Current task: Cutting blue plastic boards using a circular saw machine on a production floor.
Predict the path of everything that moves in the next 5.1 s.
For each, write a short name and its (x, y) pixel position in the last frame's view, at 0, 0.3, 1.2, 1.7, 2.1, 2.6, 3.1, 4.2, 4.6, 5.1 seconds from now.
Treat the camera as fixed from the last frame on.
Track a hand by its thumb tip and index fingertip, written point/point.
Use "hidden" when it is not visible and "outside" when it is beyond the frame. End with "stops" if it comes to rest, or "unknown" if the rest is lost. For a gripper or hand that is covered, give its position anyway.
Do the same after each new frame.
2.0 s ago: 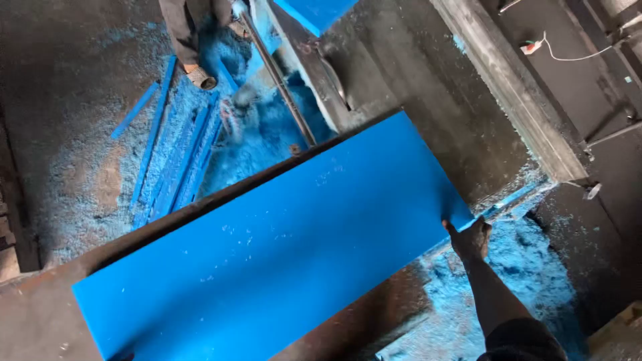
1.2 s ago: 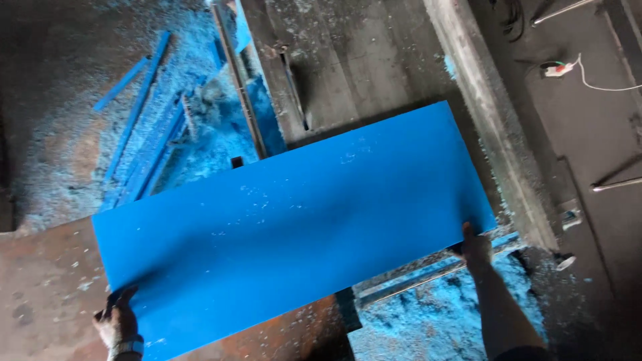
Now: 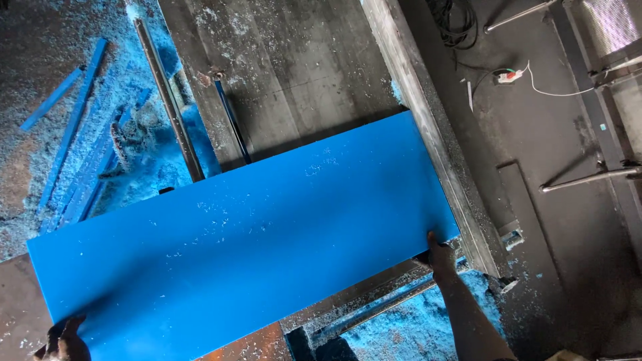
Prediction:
blue plastic board: (251, 243) (257, 243) (262, 213) (259, 215) (252, 217) (240, 219) (235, 209) (231, 175) (226, 157) (220, 145)
left hand: (64, 323)/(71, 312) (79, 329)/(79, 318) (230, 311)/(203, 275) (213, 319)/(195, 276) (209, 320)/(190, 276) (202, 318)/(187, 275) (198, 310)/(179, 264) (188, 281)/(165, 239) (185, 264)/(160, 221) (180, 252)/(154, 208)
right hand: (433, 233)/(426, 242) (436, 232)/(430, 237) (368, 253)/(362, 209) (369, 244)/(357, 200) (366, 245)/(352, 201) (360, 242)/(348, 199) (358, 234)/(345, 190) (351, 208)/(336, 162) (344, 190)/(328, 143) (338, 177)/(321, 129)

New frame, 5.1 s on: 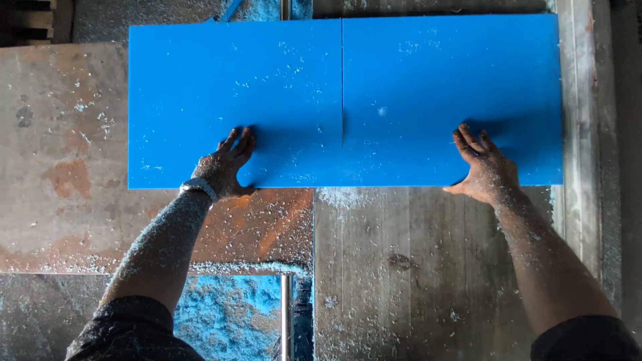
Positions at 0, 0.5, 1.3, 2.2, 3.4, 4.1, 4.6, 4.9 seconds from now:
blue plastic board: (342, 103) (331, 90) (220, 101) (219, 191) (274, 254) (335, 247) (327, 244) (333, 242)
cut blue plastic panel: hidden (444, 82) outside hidden hidden hidden hidden hidden
left hand: (255, 191)/(252, 138) (257, 176)/(251, 123) (247, 187)/(232, 137) (242, 272)/(232, 225) (196, 277)/(189, 269) (270, 266)/(238, 255) (269, 259)/(231, 255) (271, 259)/(239, 252)
right hand: (446, 193)/(455, 132) (447, 167)/(453, 106) (461, 268)/(484, 246) (351, 281)/(366, 258) (378, 344)/(387, 336) (474, 213)/(485, 203) (465, 281)/(474, 262) outside

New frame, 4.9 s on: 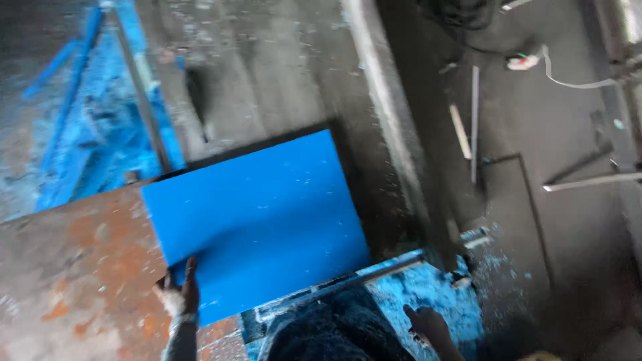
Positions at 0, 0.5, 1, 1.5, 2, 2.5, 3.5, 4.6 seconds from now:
blue plastic board: (256, 226) (294, 219) (318, 203) (308, 204) (315, 195) (308, 197) (305, 190) (306, 182)
left hand: (196, 261)/(168, 267) (225, 255)/(205, 255) (247, 241)/(223, 237) (251, 242)/(217, 239) (255, 242)/(224, 230) (323, 272)/(306, 229) (317, 265)/(302, 223) (315, 256)/(300, 213)
right hand: (404, 305)/(415, 323) (375, 258)/(375, 266) (396, 246)/(392, 256) (390, 244)/(397, 251) (395, 252)/(400, 243) (357, 255)/(352, 216) (354, 254)/(348, 210) (354, 244)/(348, 202)

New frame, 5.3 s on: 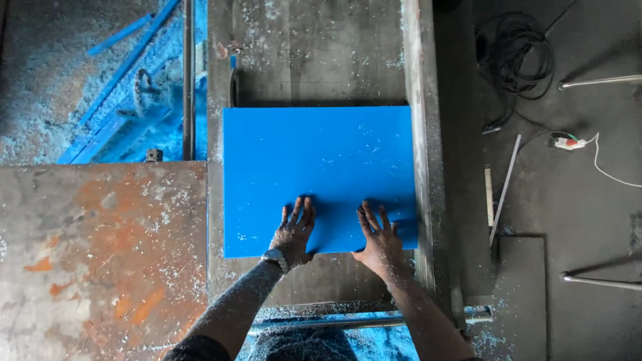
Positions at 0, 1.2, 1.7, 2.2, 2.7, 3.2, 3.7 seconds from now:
blue plastic board: (320, 180) (311, 130) (312, 108) (290, 65) (273, 29) outside outside
left hand: (312, 255)/(312, 209) (314, 221)/(314, 171) (306, 206)/(308, 151) (310, 178)/(312, 121) (307, 158)/(310, 98) (303, 119)/(301, 56) (328, 68)/(321, 46)
right hand: (352, 252)/(360, 208) (354, 216)/(363, 171) (349, 200)/(358, 151) (354, 174)/(363, 122) (352, 152)/(362, 99) (353, 148)/(366, 124) (353, 228)/(364, 201)

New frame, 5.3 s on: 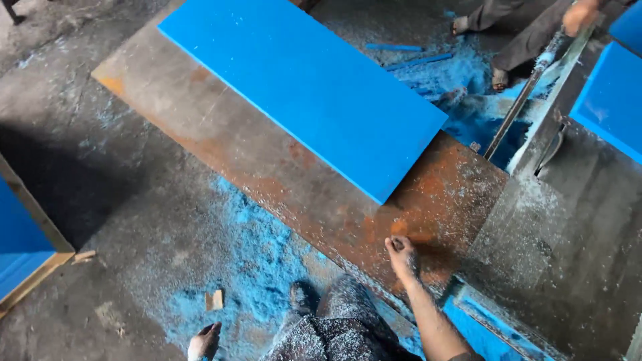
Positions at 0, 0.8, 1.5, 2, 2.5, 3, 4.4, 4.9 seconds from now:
blue plastic board: (301, 85) (309, 110) (281, 141) (325, 203) (388, 267) (431, 296) (501, 308) (504, 313)
left hand: (224, 318)/(224, 323) (189, 116)/(188, 121) (213, 65)/(220, 61) unknown
right hand: (388, 239)/(395, 238) (377, 273)/(380, 277) (363, 324)/(384, 347) outside outside outside outside outside

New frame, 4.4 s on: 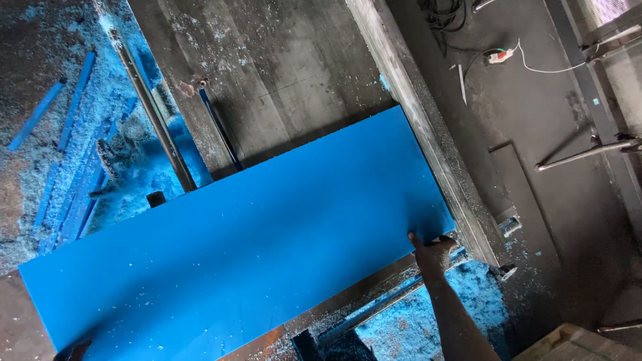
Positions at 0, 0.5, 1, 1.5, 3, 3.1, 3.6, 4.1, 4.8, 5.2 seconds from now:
blue plastic board: (246, 251) (247, 254) (285, 224) (262, 227) (254, 219) (253, 217) (251, 210) (243, 198) (229, 177) (226, 168)
right hand: (410, 237)/(442, 237) (409, 232)/(442, 231) (430, 225)/(459, 229) (365, 261)/(358, 213) (364, 248)/(347, 207) (363, 247)/(347, 205) (361, 239)/(346, 198) (356, 228)/(339, 186) (346, 207)/(326, 164) (342, 196)/(322, 152)

